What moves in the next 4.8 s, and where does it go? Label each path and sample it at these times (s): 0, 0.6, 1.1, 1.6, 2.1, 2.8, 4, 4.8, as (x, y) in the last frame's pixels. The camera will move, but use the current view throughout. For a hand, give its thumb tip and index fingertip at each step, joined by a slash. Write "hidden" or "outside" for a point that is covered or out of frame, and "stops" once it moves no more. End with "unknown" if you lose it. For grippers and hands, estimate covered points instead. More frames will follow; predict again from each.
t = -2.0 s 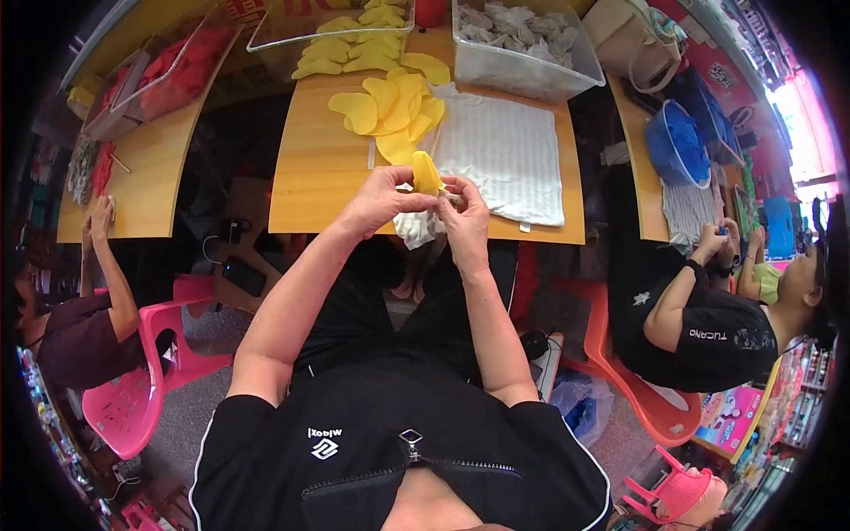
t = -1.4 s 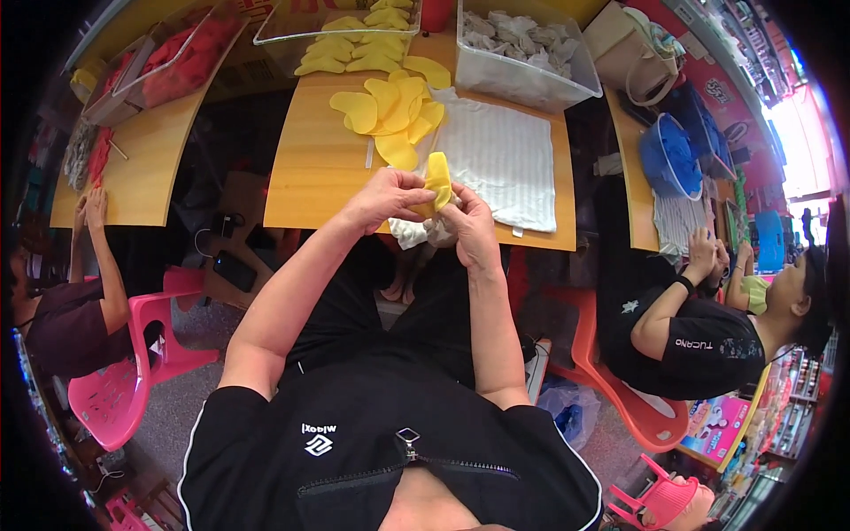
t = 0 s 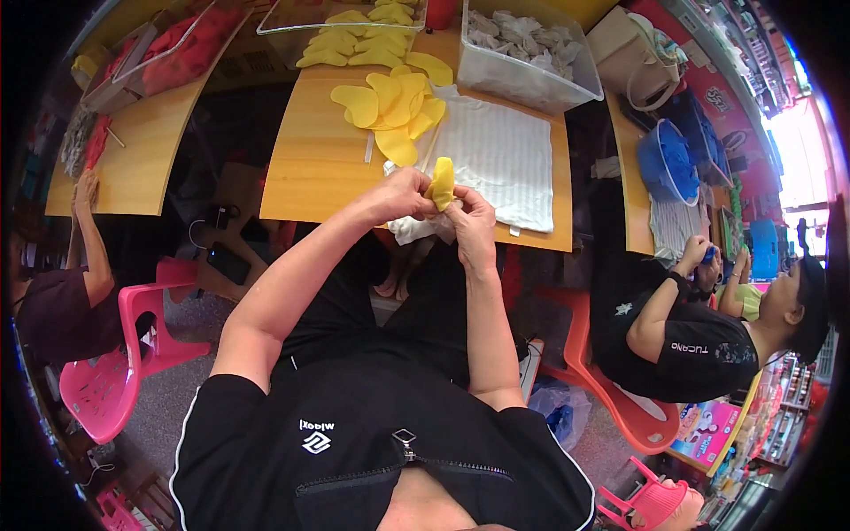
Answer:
yellow banana-shaped fabric shell: (442, 185) (437, 180) (443, 178) (452, 189) (454, 194) (440, 191) (437, 193) (444, 208)
small whitish filler sachet: (445, 223) (456, 214) (456, 217) (459, 225) (452, 235) (454, 217) (445, 218) (473, 210)
left hand: (440, 210)/(438, 207) (445, 198)/(449, 198) (447, 212)/(454, 206) (454, 203)/(453, 213) (457, 221)/(457, 223) (449, 175)/(456, 196) (445, 181)/(461, 194) (444, 200)/(444, 189)
right hand: (440, 199)/(439, 190) (458, 195)/(459, 188) (454, 196)/(455, 178) (459, 193)/(465, 183) (459, 196)/(457, 192) (460, 197)/(456, 188) (472, 214)/(486, 173) (465, 206)/(464, 199)

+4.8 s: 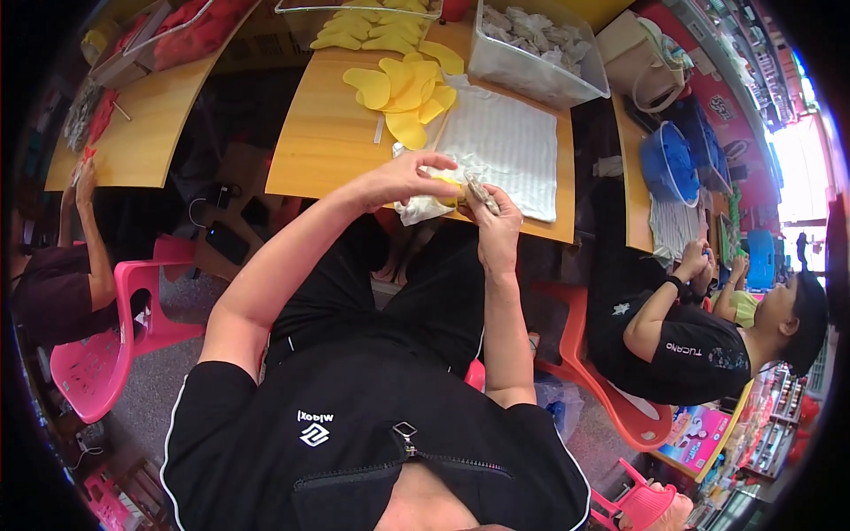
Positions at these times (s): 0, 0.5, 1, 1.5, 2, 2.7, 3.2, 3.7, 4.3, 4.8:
yellow banana-shaped fabric shell: (452, 191) (439, 175) (443, 168) (446, 168) (442, 160) (445, 162) (444, 167) (448, 168) (450, 158) (448, 160)
small whitish filler sachet: (479, 195) (473, 175) (469, 176) (469, 179) (463, 183) (462, 185) (462, 190) (455, 190) stops
left hand: (452, 182)/(452, 173) (433, 144)/(449, 148) (439, 149)/(447, 147) (453, 192)/(447, 167) (442, 179)/(436, 167) (445, 184)/(443, 177) (442, 191)/(442, 183) (436, 177)/(434, 175) (436, 169)/(436, 168) (443, 177)/(442, 178)
right hand: (472, 190)/(471, 184) (472, 173)/(476, 160) (454, 174)/(463, 163) (460, 175)/(467, 167) (456, 171)/(464, 165) (458, 173)/(464, 165) (464, 176)/(467, 170) (458, 175)/(461, 172) (448, 178)/(445, 172) (450, 183)/(450, 181)

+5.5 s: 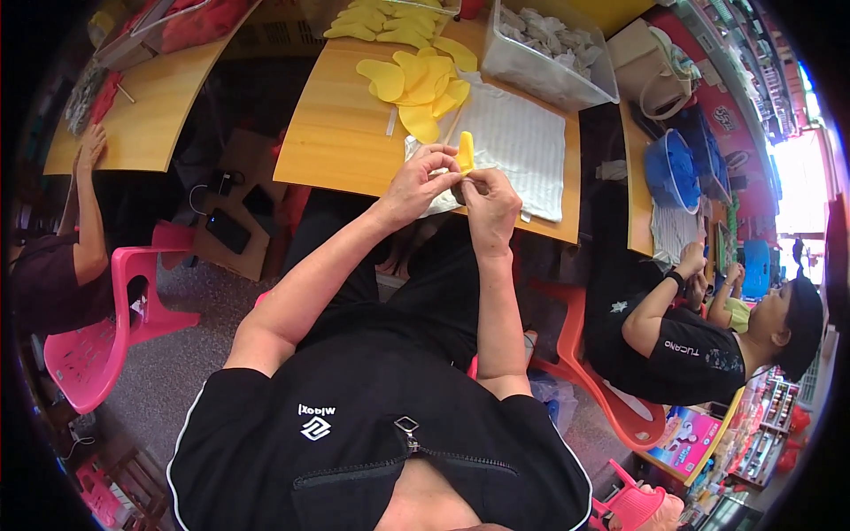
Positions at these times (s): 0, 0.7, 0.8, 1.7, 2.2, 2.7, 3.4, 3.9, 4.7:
yellow banana-shaped fabric shell: (465, 158) (459, 184) (457, 183) (433, 183) (428, 169) (424, 172) (427, 180) (414, 183) (431, 165)
small whitish filler sachet: (461, 191) (466, 205) (463, 204) (451, 195) (441, 189) (437, 195) (435, 188) (434, 183) (442, 179)
left hand: (458, 176)/(458, 176) (459, 183)/(458, 158) (458, 182)/(456, 157) (445, 174)/(446, 167) (439, 163)/(440, 158) (434, 178)/(437, 165) (436, 201)/(437, 186) (421, 178)/(434, 172) (420, 187)/(419, 182)
right hand: (465, 180)/(472, 176) (468, 176)/(472, 171) (468, 177)/(472, 169) (453, 181)/(453, 178) (448, 181)/(438, 172) (443, 188)/(440, 173) (437, 185)/(442, 172) (427, 193)/(429, 174) (434, 182)/(445, 175)

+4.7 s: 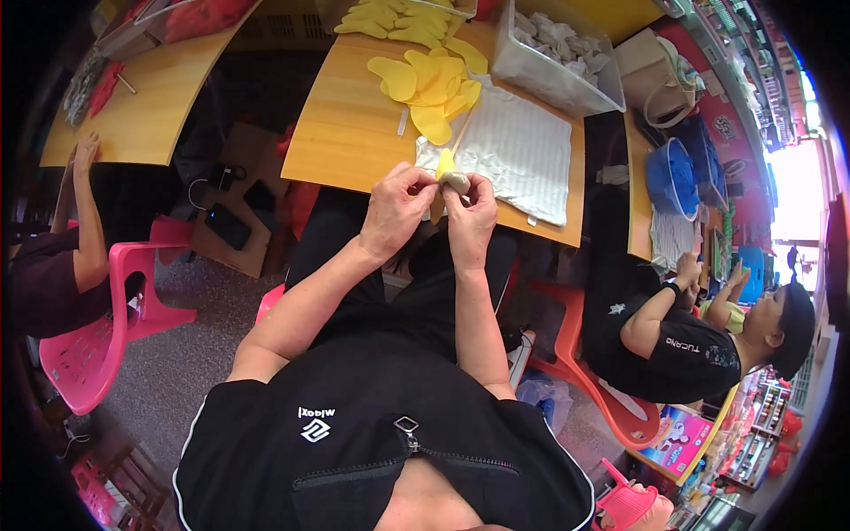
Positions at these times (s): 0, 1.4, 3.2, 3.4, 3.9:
yellow banana-shaped fabric shell: (445, 167) (420, 179) (352, 175) (359, 175) (344, 186)
small whitish filler sachet: (456, 182) (440, 187) (370, 174) (371, 176) (359, 187)
left hand: (434, 189)/(432, 184) (418, 169)/(419, 159) (350, 185)/(350, 164) (352, 185)/(353, 164) (349, 197)/(351, 175)
right hand: (447, 184)/(457, 178) (430, 201)/(438, 187) (376, 185)/(367, 168) (375, 190)/(369, 172) (369, 195)/(359, 180)

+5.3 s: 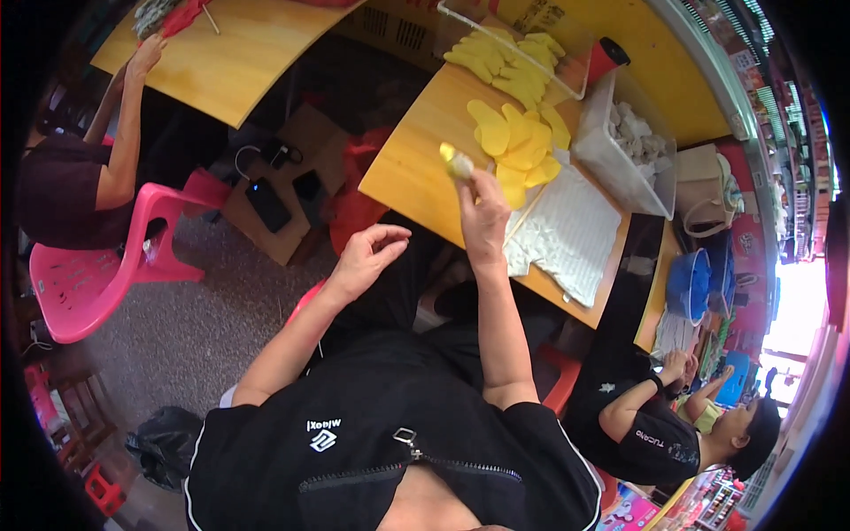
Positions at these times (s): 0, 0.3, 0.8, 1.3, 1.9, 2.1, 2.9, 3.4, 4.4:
yellow banana-shaped fabric shell: (456, 162) (443, 176) (426, 198) (419, 205) (417, 216) (417, 208) (424, 225) (426, 227) (433, 224)
small whitish filler sachet: (462, 166) (453, 178) (436, 200) hidden hidden hidden hidden hidden hidden
left hand: (404, 243)/(408, 233) (411, 215)/(421, 210) (414, 199)/(430, 191) (415, 204)/(429, 203) (398, 195)/(430, 207) (403, 198)/(430, 211) (416, 214)/(430, 233) (424, 220)/(429, 234) (427, 219)/(439, 214)
right hand: (461, 185)/(465, 177) (453, 196)/(458, 184) (436, 224)/(439, 201) (415, 237)/(425, 210) (420, 243)/(427, 221) (420, 239)/(426, 221) (436, 239)/(439, 234) (440, 239)/(444, 236) (438, 243)/(449, 228)

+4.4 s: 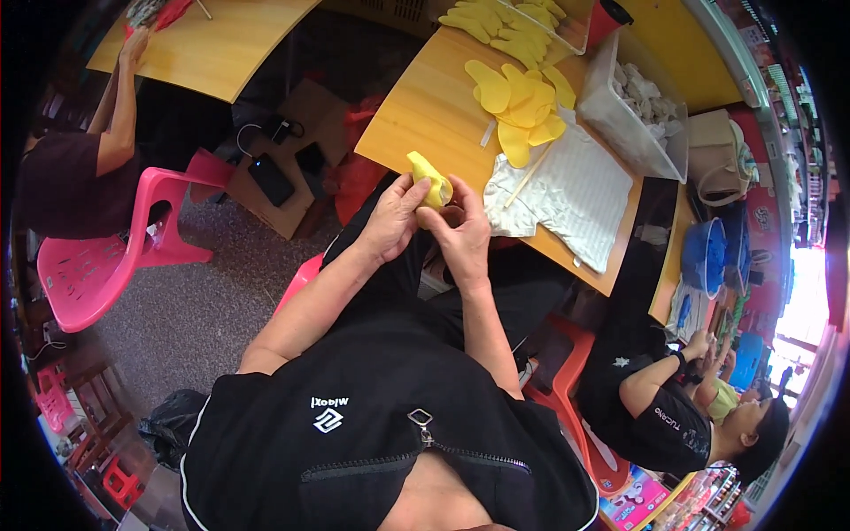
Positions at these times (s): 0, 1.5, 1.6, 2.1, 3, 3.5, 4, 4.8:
yellow banana-shaped fabric shell: (432, 183) (498, 112) (456, 139) (430, 167) (530, 103) (473, 124) (433, 165) (469, 130)
small whitish filler sachet: hidden (519, 121) (506, 127) (439, 161) hidden hidden hidden hidden
left hand: (425, 178)/(438, 173) (398, 207)/(409, 208) (402, 204)/(413, 206) (408, 163)/(422, 157) (389, 194)/(406, 191) (399, 209)/(410, 205) (418, 182)/(422, 155) (392, 208)/(402, 204)
right hand: (436, 203)/(448, 187) (497, 142)/(502, 131) (478, 154)/(481, 145) (448, 181)/(457, 165) (512, 118)/(517, 121) (472, 135)/(475, 129) (450, 163)/(454, 156) (469, 145)/(482, 132)

